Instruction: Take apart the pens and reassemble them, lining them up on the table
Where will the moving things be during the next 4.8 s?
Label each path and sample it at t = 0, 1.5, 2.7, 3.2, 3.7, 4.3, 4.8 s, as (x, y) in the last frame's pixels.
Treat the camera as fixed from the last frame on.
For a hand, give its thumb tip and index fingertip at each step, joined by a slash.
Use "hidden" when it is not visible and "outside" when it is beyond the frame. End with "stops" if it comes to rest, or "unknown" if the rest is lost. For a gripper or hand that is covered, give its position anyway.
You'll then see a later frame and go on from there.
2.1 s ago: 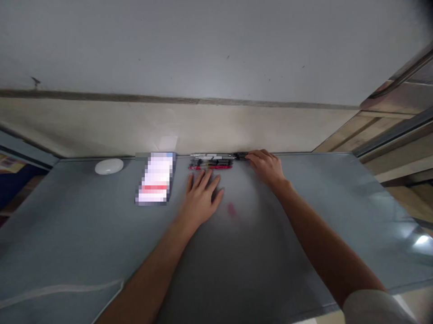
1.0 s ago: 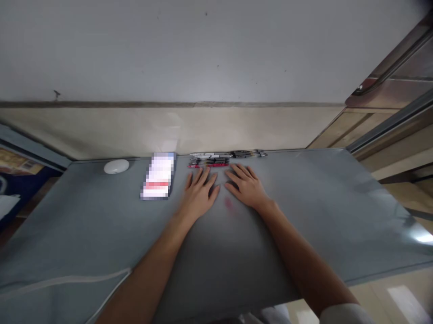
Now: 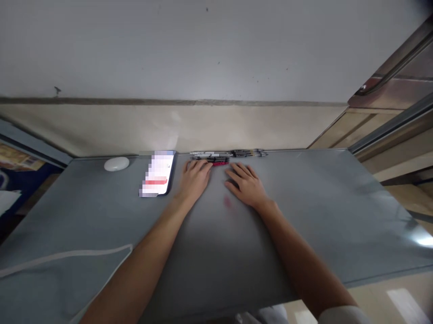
red pen front barrel with clear grip: (206, 165) (217, 187) (218, 192) (218, 194) (218, 188) (219, 191) (221, 193)
red pen upper barrel: (219, 164) (233, 165) (230, 173) (230, 172) (231, 169) stops
left hand: (209, 171)/(214, 164) (226, 180)/(229, 180) (225, 186)/(227, 190) (226, 186)/(227, 191) (227, 182)/(227, 179) (228, 183)/(229, 185) (228, 184)/(231, 185)
right hand: (228, 184)/(225, 172) (237, 159)/(238, 158) (232, 164)/(235, 161) stops

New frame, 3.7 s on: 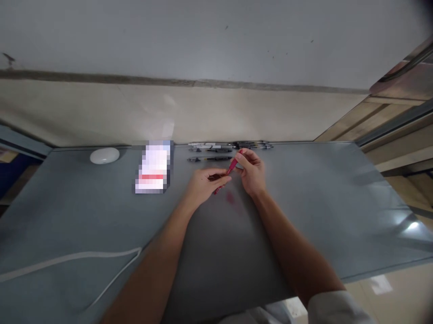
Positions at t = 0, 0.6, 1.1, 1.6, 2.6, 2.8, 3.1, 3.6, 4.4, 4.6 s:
left hand: (231, 178)/(230, 175) (232, 179)/(232, 181) (232, 181)/(235, 181) (232, 179)/(233, 179) (232, 180)/(236, 185) (232, 178)/(232, 175) (230, 178)/(231, 175) (231, 179)/(231, 173) (231, 179)/(230, 176) (230, 178)/(232, 184)

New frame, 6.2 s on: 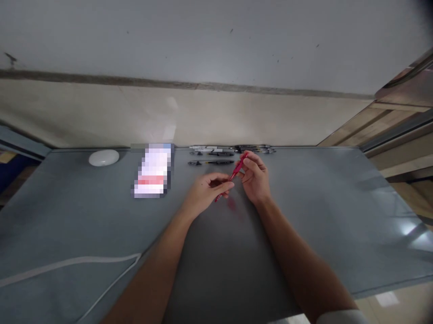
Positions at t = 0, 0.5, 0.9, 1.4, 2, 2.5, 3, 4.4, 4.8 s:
red pen front barrel with clear grip: (223, 192) (224, 198) (222, 201) (221, 194) (217, 183) (216, 183) (218, 185) (217, 190) (214, 180)
red pen upper barrel: (239, 167) (239, 166) (240, 161) (245, 138) (236, 156) stops
red ink refill: hidden hidden hidden (223, 172) (214, 164) (214, 164) (222, 165) (243, 163) (240, 175)
left hand: (234, 185)/(233, 182) (232, 187)/(237, 187) (230, 187)/(236, 181) (223, 184)/(226, 179) (217, 176)/(218, 170) (216, 175)/(218, 169) (223, 177)/(223, 169) (224, 181)/(228, 183) (215, 173)/(217, 168)
right hand: (244, 161)/(247, 155) (244, 161)/(244, 154) (246, 155)/(248, 149) (251, 134)/(252, 129) (233, 156)/(226, 156) (233, 156)/(226, 158) (236, 162)/(236, 156) (256, 152)/(261, 151) (246, 161)/(248, 158)

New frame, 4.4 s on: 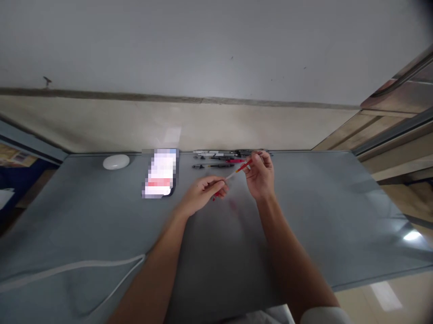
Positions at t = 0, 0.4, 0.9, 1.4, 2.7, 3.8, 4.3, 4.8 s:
red pen front barrel with clear grip: (219, 191) (216, 182) (214, 178) stops
red ink refill: (242, 167) (240, 178) (238, 178) (238, 177) stops
left hand: (225, 183)/(229, 185) (217, 176)/(219, 171) (214, 174)/(216, 167) (215, 175)/(216, 167) (219, 174)/(215, 165) (214, 172)/(212, 165) stops
right hand: (253, 157)/(258, 157) (245, 165)/(246, 163) (241, 166)/(241, 163) (244, 168)/(246, 165) (240, 164)/(242, 161) stops

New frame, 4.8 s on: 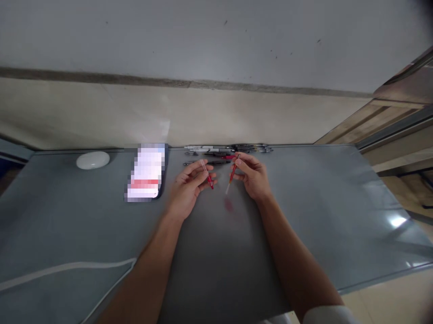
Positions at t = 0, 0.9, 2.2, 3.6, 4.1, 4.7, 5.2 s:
red pen front barrel with clear grip: (208, 176) (210, 178) (208, 177) (212, 179) (214, 183) stops
red ink refill: (232, 175) (233, 176) (231, 174) (237, 170) (244, 163) (225, 175) (229, 175)
left hand: (209, 172)/(207, 162) (211, 174)/(209, 162) (209, 173)/(205, 161) (214, 177)/(216, 165) (221, 185)/(227, 177) (223, 184)/(226, 174) (224, 184)/(227, 176)
right hand: (237, 161)/(237, 156) (238, 162)/(238, 155) (237, 163)/(236, 158) (249, 158)/(248, 152) (263, 152)/(263, 147) (238, 165)/(241, 162) (238, 165)/(241, 163)

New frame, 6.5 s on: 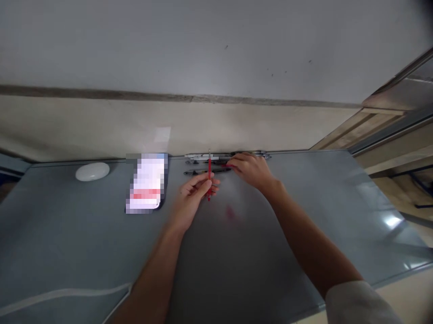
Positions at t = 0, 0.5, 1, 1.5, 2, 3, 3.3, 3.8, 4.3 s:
red pen front barrel with clear grip: (210, 188) (210, 187) (212, 190) (208, 191) (211, 192) (205, 180) (204, 181) (204, 183) (205, 185)
red pen upper barrel: (232, 166) (232, 166) (235, 170) (235, 177) (235, 178) (241, 162) stops
red ink refill: (210, 167) (210, 167) (210, 168) (200, 170) (204, 170) (217, 169) (216, 173) stops
left hand: (211, 182)/(214, 175) (212, 182)/(214, 175) (214, 183)/(215, 176) (208, 183)/(206, 171) (211, 183)/(208, 169) (214, 180)/(220, 174) (212, 184)/(220, 177) (211, 186)/(220, 181) (213, 185)/(221, 181)
right hand: (235, 165)/(227, 167) (236, 165)/(230, 165) (238, 174)/(231, 168) (236, 179)/(238, 165) (235, 179)/(237, 168) (244, 159)/(250, 158) (249, 157)/(255, 157) stops

